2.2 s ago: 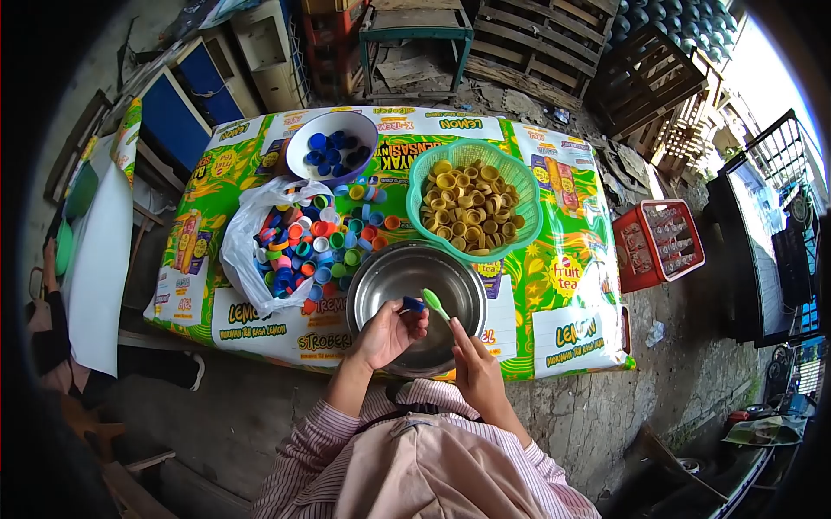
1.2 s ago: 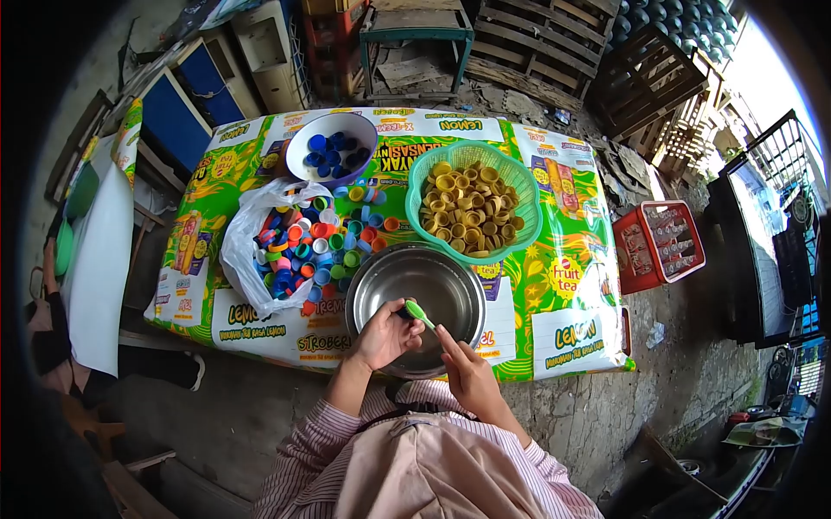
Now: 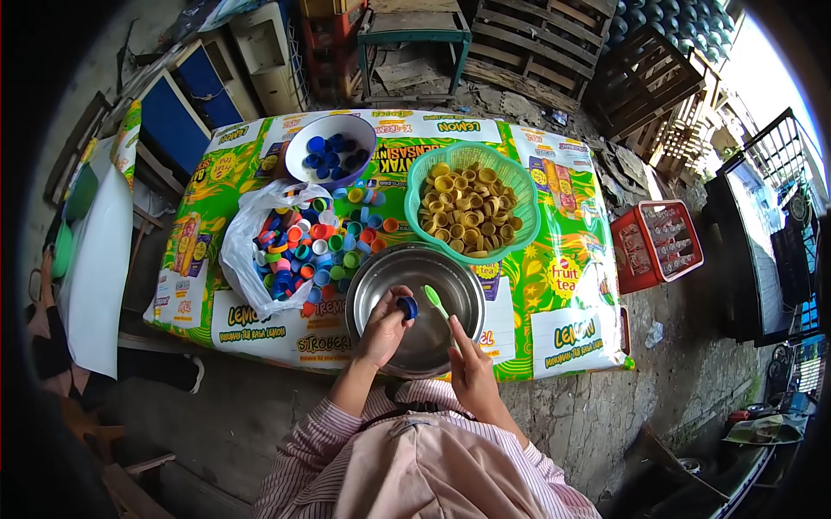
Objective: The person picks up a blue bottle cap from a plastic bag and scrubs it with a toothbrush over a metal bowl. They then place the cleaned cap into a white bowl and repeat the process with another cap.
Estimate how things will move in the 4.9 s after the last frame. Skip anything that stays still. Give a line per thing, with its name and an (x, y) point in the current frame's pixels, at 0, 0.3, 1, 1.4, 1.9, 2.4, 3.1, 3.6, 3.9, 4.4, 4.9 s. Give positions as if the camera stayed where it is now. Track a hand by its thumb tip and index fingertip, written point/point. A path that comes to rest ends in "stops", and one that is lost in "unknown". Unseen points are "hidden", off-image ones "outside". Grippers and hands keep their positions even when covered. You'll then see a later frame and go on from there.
green and white toothbrush: (444, 314) (437, 317) (435, 322) (437, 323) (437, 322) (444, 317) (437, 319) (427, 322) (442, 307) (435, 310) (440, 305)
blue bottle cap: (406, 308) (410, 306) (412, 309) (412, 310) (410, 304) (419, 297) (417, 298) (415, 297) (414, 295) (420, 291) (419, 289)
left hand: (405, 308)/(407, 291) (406, 307)/(407, 290) (406, 305)/(412, 293) (403, 304)/(413, 295) (402, 305)/(410, 296) (415, 308)/(411, 293) (412, 315)/(414, 284) (393, 296)/(418, 286) (398, 287)/(423, 287) (400, 289)/(422, 277) (398, 286)/(421, 273)
right hand: (451, 351)/(456, 314) (449, 354)/(452, 318) (446, 360)/(446, 323) (448, 358)/(452, 322) (445, 360)/(447, 325) (450, 354)/(453, 321) (448, 360)/(450, 322) (439, 361)/(438, 325) (451, 350)/(453, 312) stops

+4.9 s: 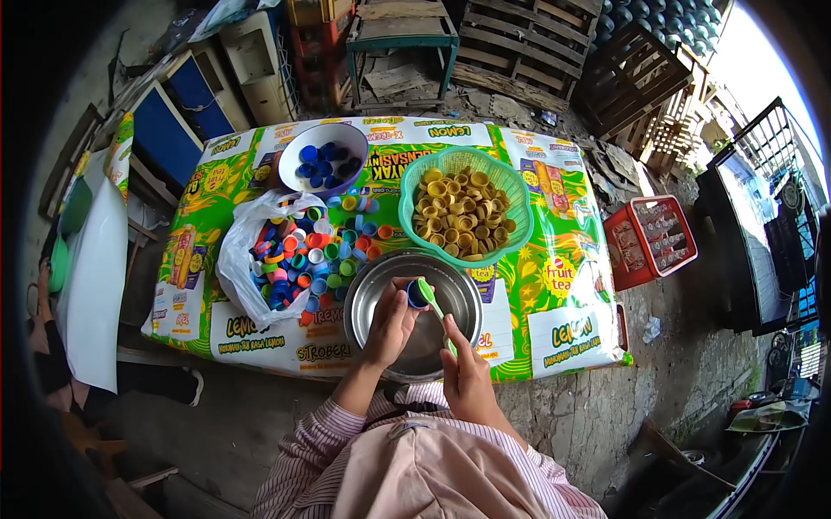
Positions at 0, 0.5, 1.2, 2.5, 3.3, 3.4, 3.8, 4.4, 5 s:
green and white toothbrush: (438, 309) (429, 314) (437, 341) (483, 314) (456, 321) (457, 319) (468, 332) (456, 321) (467, 335)
blue bottle cap: (417, 295) (412, 293) (410, 329) (417, 298) (418, 324) (409, 303) (335, 152) hidden hidden
left hand: (396, 292)/(417, 279) (393, 266)/(422, 293) (435, 317)/(393, 341) (426, 285)/(411, 306) (419, 332)/(418, 311) (413, 319)/(416, 294) (347, 156)/(309, 141) (280, 268)/(278, 260) (309, 236)/(303, 227)
right hand: (444, 356)/(449, 317) (444, 356)/(443, 316) (477, 371)/(451, 337) (493, 348)/(489, 317) (472, 357)/(466, 325) (472, 355)/(467, 322) (479, 367)/(479, 334) (461, 354)/(465, 319) (470, 368)/(477, 335)

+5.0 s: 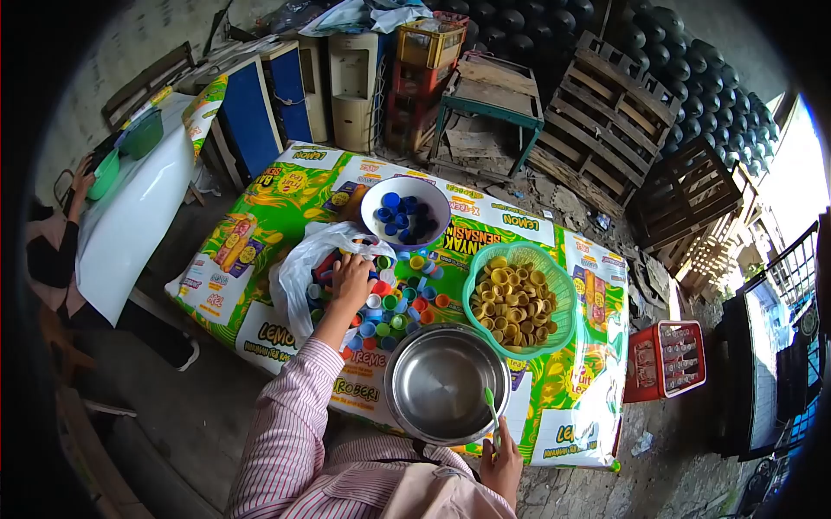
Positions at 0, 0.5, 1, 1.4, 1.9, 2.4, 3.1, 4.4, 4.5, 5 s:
green and white toothbrush: (495, 415) (494, 398) (506, 411) (507, 412) (503, 406) (472, 401) (476, 393) (478, 396) (482, 396) (474, 399)
blue bottle cap: hidden (423, 354) (451, 382) (447, 381) (456, 377) (459, 379) (453, 380) stops
left hand: (373, 280)/(371, 270) (428, 366)/(440, 354) (450, 392)/(461, 374) (441, 389)/(453, 375) (454, 381)/(460, 374) (448, 380)/(463, 379) (442, 375)/(459, 378) (448, 397)/(447, 394) (447, 397)/(446, 395) (442, 383)/(453, 378)
right hand: (488, 443)/(504, 417) (490, 427)/(505, 401) (498, 441)/(513, 416) (500, 442)/(516, 416) (498, 436)/(512, 409) (476, 431)/(480, 405) stops

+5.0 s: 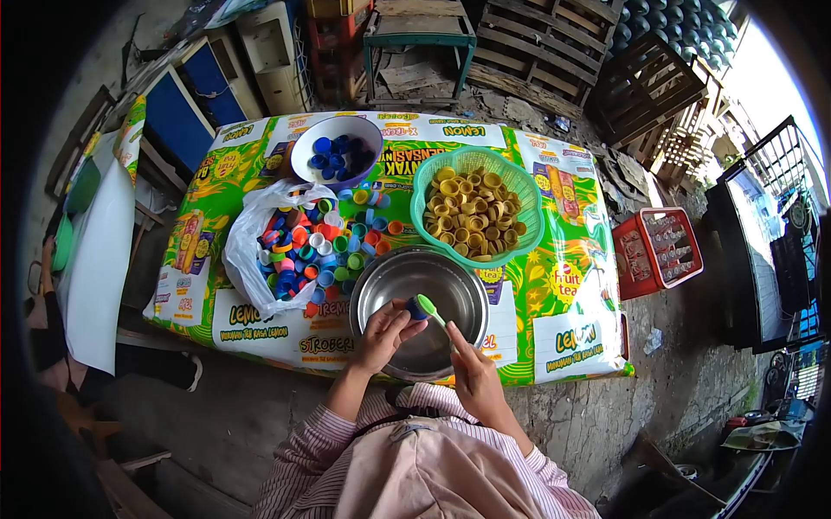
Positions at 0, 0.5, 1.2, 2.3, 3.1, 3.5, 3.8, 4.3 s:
green and white toothbrush: (441, 322) (446, 315) (453, 313) (453, 310) (462, 308) (446, 318) (445, 314) (443, 309)
left hand: (404, 312)/(416, 304) (398, 306)/(419, 305) (401, 307)/(423, 312) (421, 298)/(427, 307) (414, 299)/(425, 297) (409, 301)/(414, 289) (418, 304)/(408, 288) (421, 310)/(405, 294)
right hand: (454, 358)/(452, 323) (458, 353)/(457, 320) (465, 353)/(459, 315) (466, 343)/(460, 307) (471, 347)/(469, 310) (460, 348)/(455, 318) stops

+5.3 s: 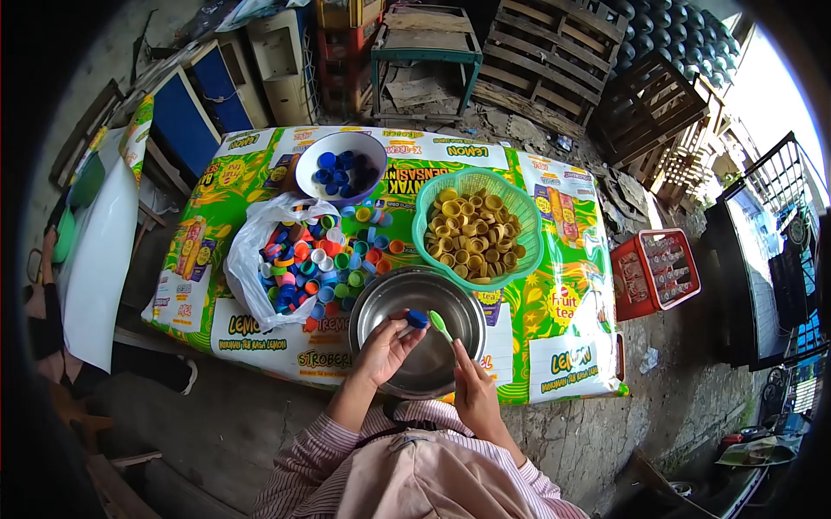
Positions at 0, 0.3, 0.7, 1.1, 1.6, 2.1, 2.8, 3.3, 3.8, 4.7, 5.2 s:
green and white toothbrush: (449, 337) (444, 338) (436, 338) (442, 338) (438, 338) (469, 335) (477, 340) (468, 336) (449, 338) (452, 334) (455, 332)
left hand: (402, 322)/(409, 310) (408, 322)/(419, 314) (404, 321)/(421, 308) (403, 321)/(420, 309) (407, 326)/(421, 312) (420, 334)/(409, 277) (426, 331)/(405, 278) (421, 319)/(422, 309) (432, 339)/(401, 282) (433, 335)/(393, 272) (434, 332)/(406, 268)
right hand: (456, 372)/(456, 340) (451, 372)/(451, 340) (453, 373)/(450, 341) (450, 374)/(449, 342) (454, 373)/(452, 341) (476, 373)/(477, 340) (482, 378)/(484, 342) (476, 371)/(476, 339) (460, 373)/(458, 341) (462, 371)/(461, 339) (464, 371)/(466, 334)

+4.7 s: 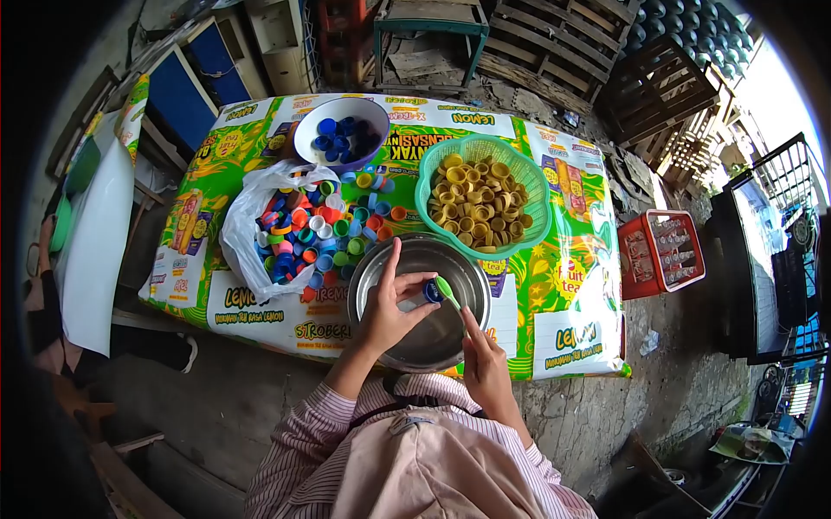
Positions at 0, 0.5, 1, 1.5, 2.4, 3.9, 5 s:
left hand: (436, 304)/(394, 237) (437, 302)/(408, 233) (442, 299)/(403, 234) (433, 299)/(431, 264) (424, 289)/(445, 276) (406, 253)/(432, 288) (404, 256)/(425, 278)

